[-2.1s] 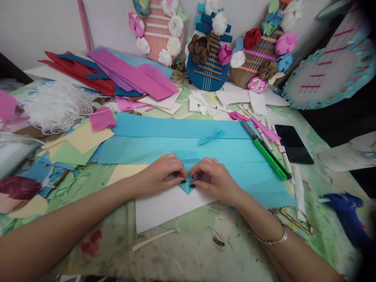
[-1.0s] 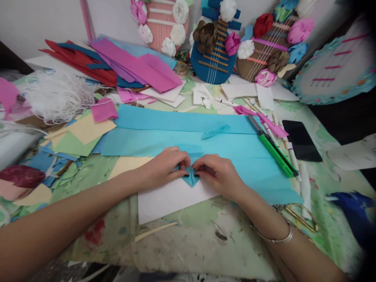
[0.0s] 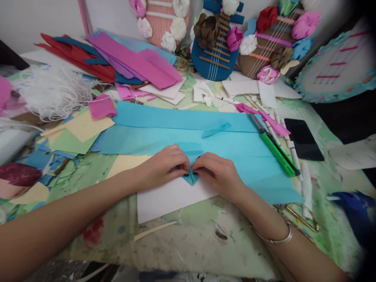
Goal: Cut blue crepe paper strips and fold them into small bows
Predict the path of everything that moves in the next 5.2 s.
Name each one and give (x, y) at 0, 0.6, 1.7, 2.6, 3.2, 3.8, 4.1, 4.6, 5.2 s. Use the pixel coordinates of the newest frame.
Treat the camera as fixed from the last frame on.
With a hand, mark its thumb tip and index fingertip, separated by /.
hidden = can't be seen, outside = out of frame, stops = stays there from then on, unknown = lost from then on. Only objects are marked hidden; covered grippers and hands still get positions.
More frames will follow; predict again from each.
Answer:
left hand: (189, 170)/(185, 174) (188, 170)/(185, 174) (180, 185)/(188, 185) (179, 187)/(185, 185) (178, 189)/(186, 188) (188, 202)/(195, 190) (191, 208)/(196, 186) (191, 210)/(195, 189) (190, 208)/(197, 185)

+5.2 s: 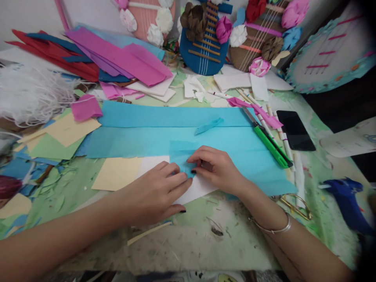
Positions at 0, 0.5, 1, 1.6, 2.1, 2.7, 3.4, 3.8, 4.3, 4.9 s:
left hand: (184, 207)/(191, 183) (186, 205)/(188, 187) (186, 203)/(190, 185) (185, 204)/(183, 194) (182, 207)/(183, 193) (182, 201)/(185, 188) (179, 199)/(183, 189) (178, 200)/(184, 189) (177, 205)/(183, 194) (176, 211)/(189, 195)
right hand: (196, 167)/(189, 166) (199, 174)/(199, 173) (198, 170)/(200, 174) (198, 170)/(199, 173) (198, 173)/(200, 177) (201, 178)/(195, 182) (194, 173)/(198, 176) (194, 173)/(199, 175) (194, 173)/(201, 175) (197, 169)/(203, 172)

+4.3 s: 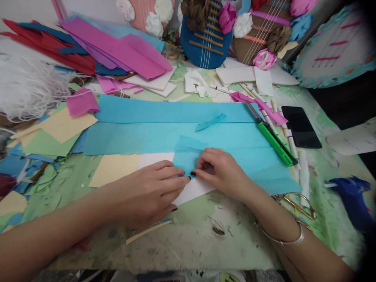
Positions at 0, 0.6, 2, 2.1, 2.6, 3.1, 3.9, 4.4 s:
small blue crepe paper piece: (188, 156) (189, 156) (189, 155) (190, 155) (189, 155) (188, 154) (186, 162) (184, 163)
left hand: (177, 203)/(183, 192) (177, 209)/(190, 194) (181, 211)/(197, 188) (181, 211)/(197, 188) (186, 208)/(195, 179) (185, 215)/(191, 188) (178, 175)/(178, 176) (179, 171)/(176, 175)
right hand: (195, 171)/(202, 172) (198, 167)/(204, 169) (214, 169)/(210, 169) (216, 168)/(211, 168) (201, 169)/(206, 167) (201, 169)/(206, 168) (202, 169)/(194, 176) (198, 178)/(192, 187)

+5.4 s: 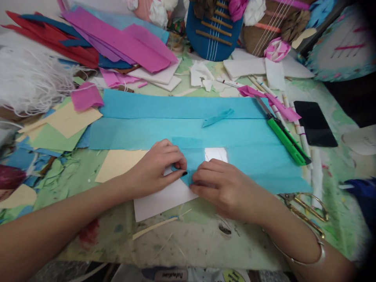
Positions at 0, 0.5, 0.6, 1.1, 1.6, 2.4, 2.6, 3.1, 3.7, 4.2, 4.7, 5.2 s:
left hand: (184, 168)/(182, 172) (184, 168)/(182, 172) (184, 168)/(183, 172) (184, 168)/(183, 172) (185, 169)/(184, 173) (182, 178)/(182, 174) (180, 175)/(181, 173) (170, 168)/(178, 173) (172, 169)/(182, 177) (171, 170)/(182, 178) (180, 180)/(188, 184) (182, 188)/(185, 191)
right hand: (197, 188)/(198, 195) (199, 188)/(200, 195) (198, 188)/(201, 197) (197, 197)/(205, 202) (197, 198)/(205, 203) (197, 198)/(195, 200) (196, 201)/(197, 202) (197, 202)/(197, 203) (195, 190)/(187, 187) (198, 199)/(201, 203) (199, 177)/(197, 173) (201, 175)/(201, 178)

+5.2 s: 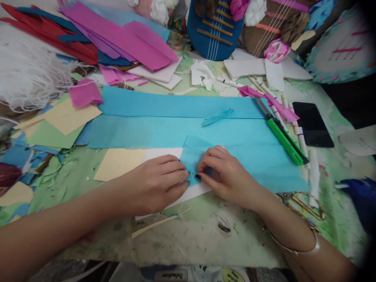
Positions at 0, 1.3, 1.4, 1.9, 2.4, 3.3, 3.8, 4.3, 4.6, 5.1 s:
small blue crepe paper piece: (194, 158) (194, 159) (194, 159) (196, 158) (195, 162) (192, 165) (188, 166) (189, 162) stops
left hand: (182, 187)/(185, 190) (179, 205)/(181, 199) (179, 207)/(181, 200) (188, 211)/(198, 189) (184, 197)/(168, 194) (181, 186)/(186, 184) (179, 186)/(175, 189) (179, 183)/(180, 185) (178, 182)/(179, 184) (176, 178)/(182, 178)
right hand: (201, 173)/(201, 176) (200, 173)/(202, 175) (199, 173)/(203, 175) (202, 176)/(206, 172) (226, 158)/(210, 154) (211, 163)/(202, 164) (217, 157)/(210, 159) (220, 156)/(212, 162) (219, 157)/(211, 162) (203, 174)/(194, 172)

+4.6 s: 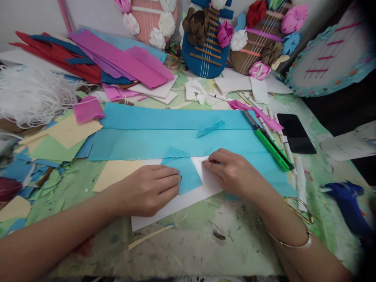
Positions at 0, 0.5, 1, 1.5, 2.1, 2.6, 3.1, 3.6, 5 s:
left hand: (174, 191)/(175, 193) (172, 187)/(178, 187) (173, 188)/(177, 197) (175, 187)/(180, 194) (176, 183)/(177, 189) (174, 182)/(174, 185) (171, 182)/(172, 187) (173, 180)/(173, 187) (174, 181)/(174, 186)
right hand: (213, 166)/(206, 170) (197, 182)/(189, 180) (198, 183)/(187, 191) (192, 183)/(191, 186) (188, 185)/(185, 189) (186, 185)/(183, 189) (185, 183)/(183, 187) (183, 187)/(183, 187) (185, 187)/(178, 191)

